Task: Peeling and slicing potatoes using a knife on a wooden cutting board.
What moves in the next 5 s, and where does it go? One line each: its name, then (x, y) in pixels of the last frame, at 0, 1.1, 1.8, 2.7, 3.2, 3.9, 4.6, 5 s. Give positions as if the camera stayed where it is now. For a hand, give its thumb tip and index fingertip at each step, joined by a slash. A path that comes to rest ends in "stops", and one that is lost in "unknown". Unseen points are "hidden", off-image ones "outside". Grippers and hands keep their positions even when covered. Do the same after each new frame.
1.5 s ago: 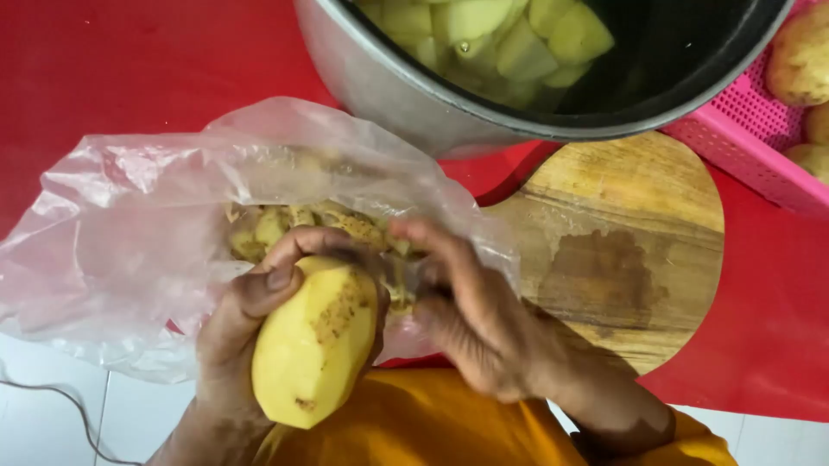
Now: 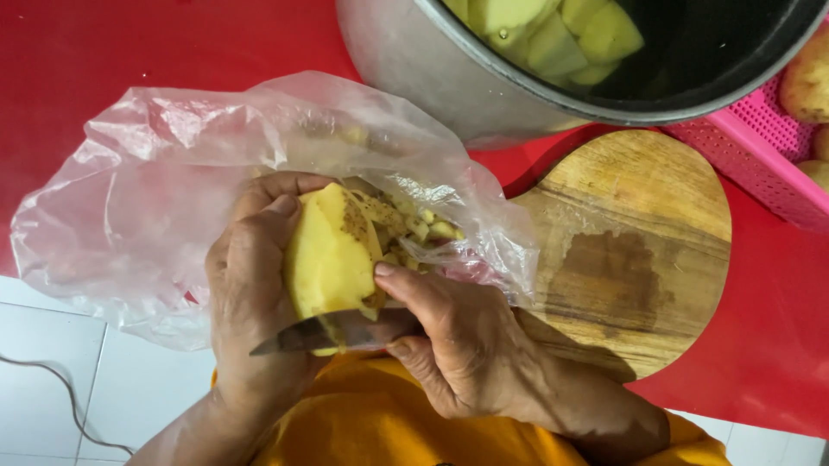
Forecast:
large peeled yellow potato: (333, 263) (351, 280) (356, 273) (344, 268) (336, 261) (343, 263) (352, 266) (366, 254)
knife with yellow handle: (382, 328) (417, 262) (424, 265) (430, 247) (410, 310) (412, 328) (433, 262) (431, 303)
left hand: (280, 212)/(333, 198) (284, 224)/(347, 208) (294, 214)/(348, 197) (281, 213)/(328, 192) (268, 225)/(311, 190) (291, 215)/(330, 194) (295, 216)/(342, 190) (321, 187)/(375, 175)
right hand: (394, 339)/(390, 277) (436, 297)/(408, 241) (429, 293)/(407, 252) (443, 284)/(411, 230) (408, 331)/(400, 255) (418, 349)/(394, 263) (447, 290)/(422, 214) (457, 322)/(421, 334)

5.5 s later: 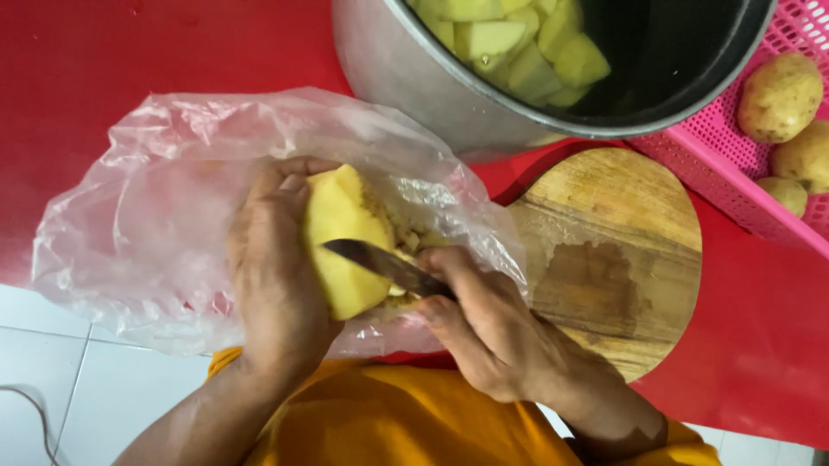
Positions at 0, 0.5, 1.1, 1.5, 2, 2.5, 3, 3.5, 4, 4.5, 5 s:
large peeled yellow potato: (347, 241) (331, 254) (306, 269) (317, 275) (314, 268) (281, 268) (257, 279) (266, 260) (319, 258) (359, 269) (343, 253)
knife with yellow handle: (425, 283) (398, 323) (404, 286) (386, 333) (381, 291) (409, 329) (393, 333) (393, 316) (419, 305) (419, 321) (427, 289)
left hand: (297, 191)/(332, 175) (266, 204)/(329, 196) (241, 216)/(287, 192) (255, 219)/(317, 205) (314, 250)/(275, 211) (199, 208)/(255, 191) (208, 228)/(234, 196) (196, 218)/(215, 192) (270, 203)/(289, 198) (314, 233)/(353, 206) (277, 208)/(319, 189)
right hand: (426, 302)/(418, 282) (401, 344)/(394, 258) (411, 315)/(401, 236) (395, 356)/(369, 282) (402, 321)/(360, 252) (431, 357)/(406, 291) (416, 364)/(389, 295) (403, 347)/(381, 281) (439, 340)/(449, 358) (427, 353)/(439, 350) (438, 309)/(413, 334)

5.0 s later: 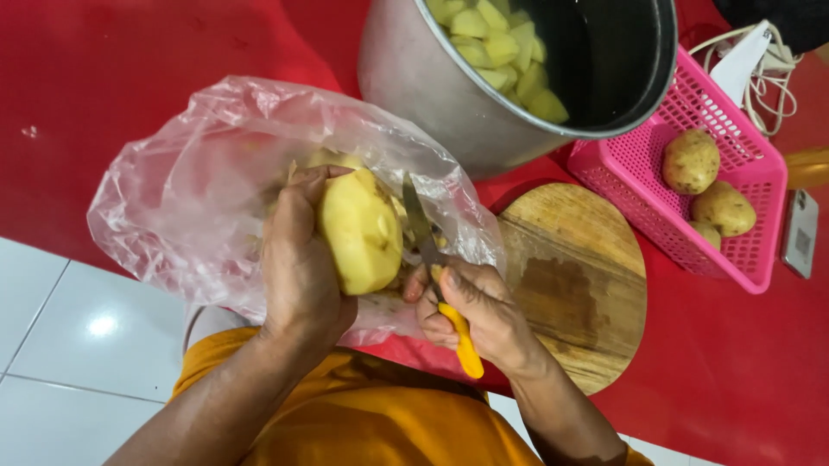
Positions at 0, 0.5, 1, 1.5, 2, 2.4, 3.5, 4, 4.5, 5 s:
large peeled yellow potato: (360, 232) (370, 231) (386, 231) (385, 234) (396, 239) (363, 220) (385, 224) (362, 225) (344, 219) (334, 228)
knife with yellow handle: (433, 263) (416, 269) (433, 281) (438, 281) (423, 286) (415, 278) (412, 297) (411, 263) (400, 219) (414, 219)
left hand: (312, 186)/(346, 177) (337, 173)/(378, 169) (352, 171)/(403, 165) (343, 180)/(388, 173) (368, 179)/(416, 188) (307, 172)/(359, 166) (343, 179)/(376, 172) (345, 199)/(346, 175) (300, 170)/(327, 156) (283, 171)/(318, 172)
right hand: (443, 277)/(417, 305) (426, 297)/(424, 323) (419, 302)/(426, 283) (420, 302)/(420, 288) (404, 305)/(407, 282) (430, 303)/(429, 325) (423, 313)/(403, 265) (426, 270)/(379, 320) (387, 241)/(397, 226) (418, 247)/(397, 227)

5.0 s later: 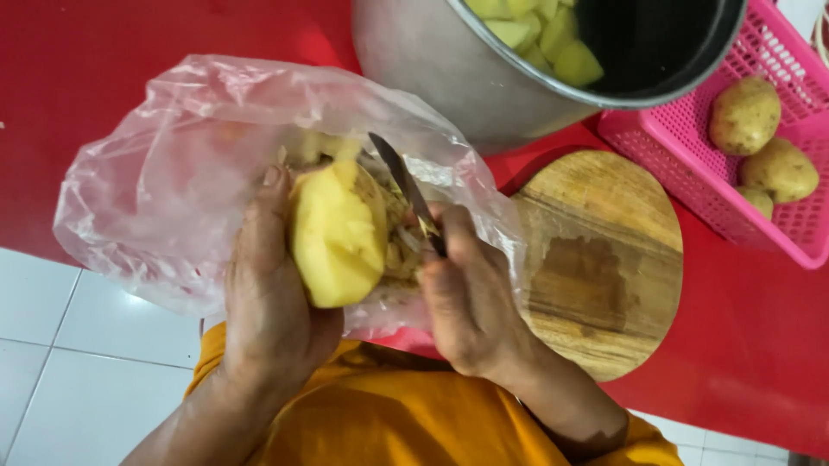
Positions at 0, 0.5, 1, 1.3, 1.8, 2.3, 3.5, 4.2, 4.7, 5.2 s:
large peeled yellow potato: (338, 233) (342, 224) (368, 210) (380, 208) (387, 213) (369, 213) (368, 214) (357, 216) (355, 204) (352, 214)
knife with yellow handle: (427, 223) (435, 275) (447, 275) (445, 270) (431, 258) (403, 254) (401, 251) (470, 241) (411, 267) (396, 249)
left hand: (275, 173)/(316, 169) (283, 156)/(340, 147) (313, 135)/(384, 131) (332, 129)/(398, 131) (346, 170)/(394, 140) (282, 159)/(361, 144) (257, 149)/(366, 145) (264, 205)/(334, 143) (273, 163)/(334, 142) (282, 173)/(321, 151)
right hand: (432, 264)/(408, 227) (449, 299)/(425, 317) (460, 282)/(431, 318) (460, 278)/(436, 320) (446, 255)/(419, 316) (409, 289)/(412, 262) (411, 282)/(365, 236) (403, 272)/(413, 253) (423, 299)/(424, 220) (408, 274)/(393, 205)

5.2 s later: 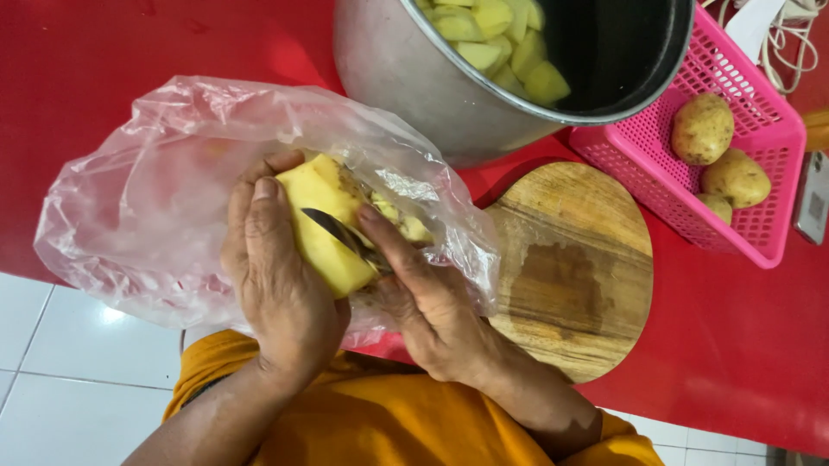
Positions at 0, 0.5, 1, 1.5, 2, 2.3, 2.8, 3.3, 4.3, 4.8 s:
large peeled yellow potato: (328, 224) (306, 247) (329, 260) (339, 265) (345, 268) (333, 255) (343, 276) (327, 253) (314, 267) (292, 269)
knife with yellow handle: (372, 258) (396, 252) (368, 290) (386, 271) (413, 241) (379, 288) (385, 241) (389, 267) (335, 264) (406, 203)
left hand: (258, 186)/(297, 164) (248, 189)/(294, 174) (291, 202)/(326, 191) (309, 209)/(342, 197) (319, 212)/(358, 201) (288, 204)/(333, 193) (314, 227)/(337, 261) (277, 202)/(315, 195) (259, 262)/(285, 208) (263, 228)/(326, 228)
right hand: (384, 281)/(368, 215) (413, 288)/(399, 233) (379, 312)/(382, 239) (389, 291)/(389, 221) (415, 250)/(406, 224) (391, 304)/(391, 225) (392, 270)/(386, 220) (389, 302)/(390, 225) (356, 291)/(351, 219) (405, 232)/(391, 194)

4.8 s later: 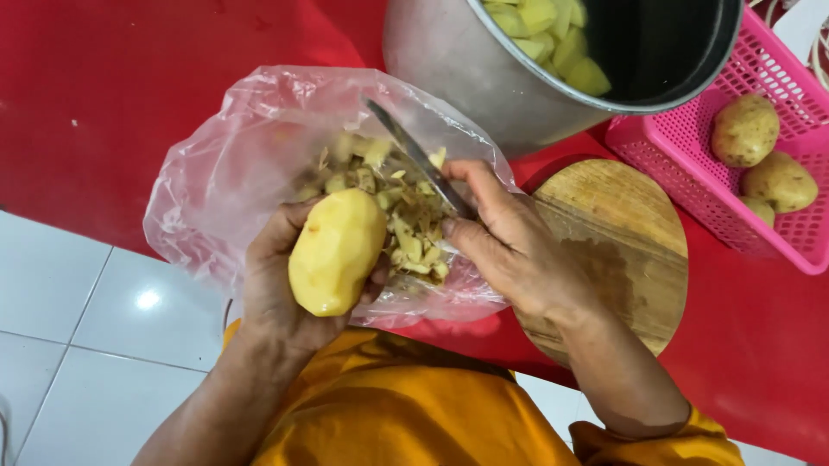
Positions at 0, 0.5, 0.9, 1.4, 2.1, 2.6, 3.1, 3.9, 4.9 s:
large peeled yellow potato: (337, 252) (370, 273) (410, 297) (330, 244) (459, 274) (619, 284) (634, 267) (634, 267) (654, 272)
knife with yellow handle: (447, 193) (420, 143) (416, 201) (509, 200) (559, 255) (666, 278) outside outside (601, 314)
left hand: (315, 211)/(370, 215) (338, 225)/(365, 218) (433, 324)/(435, 220) (335, 207)/(365, 160) (482, 314)/(475, 207) (645, 302)/(643, 249) (460, 230)/(462, 226) (483, 248)/(497, 195) (613, 313)/(637, 269)
right hand: (446, 220)/(432, 185) (414, 163)/(415, 160) (443, 239)/(405, 161) (555, 259)/(527, 195) (566, 316)/(566, 305) (649, 333)/(643, 306) (784, 363)/(791, 330) (782, 318)/(760, 299) (604, 369)/(611, 358)

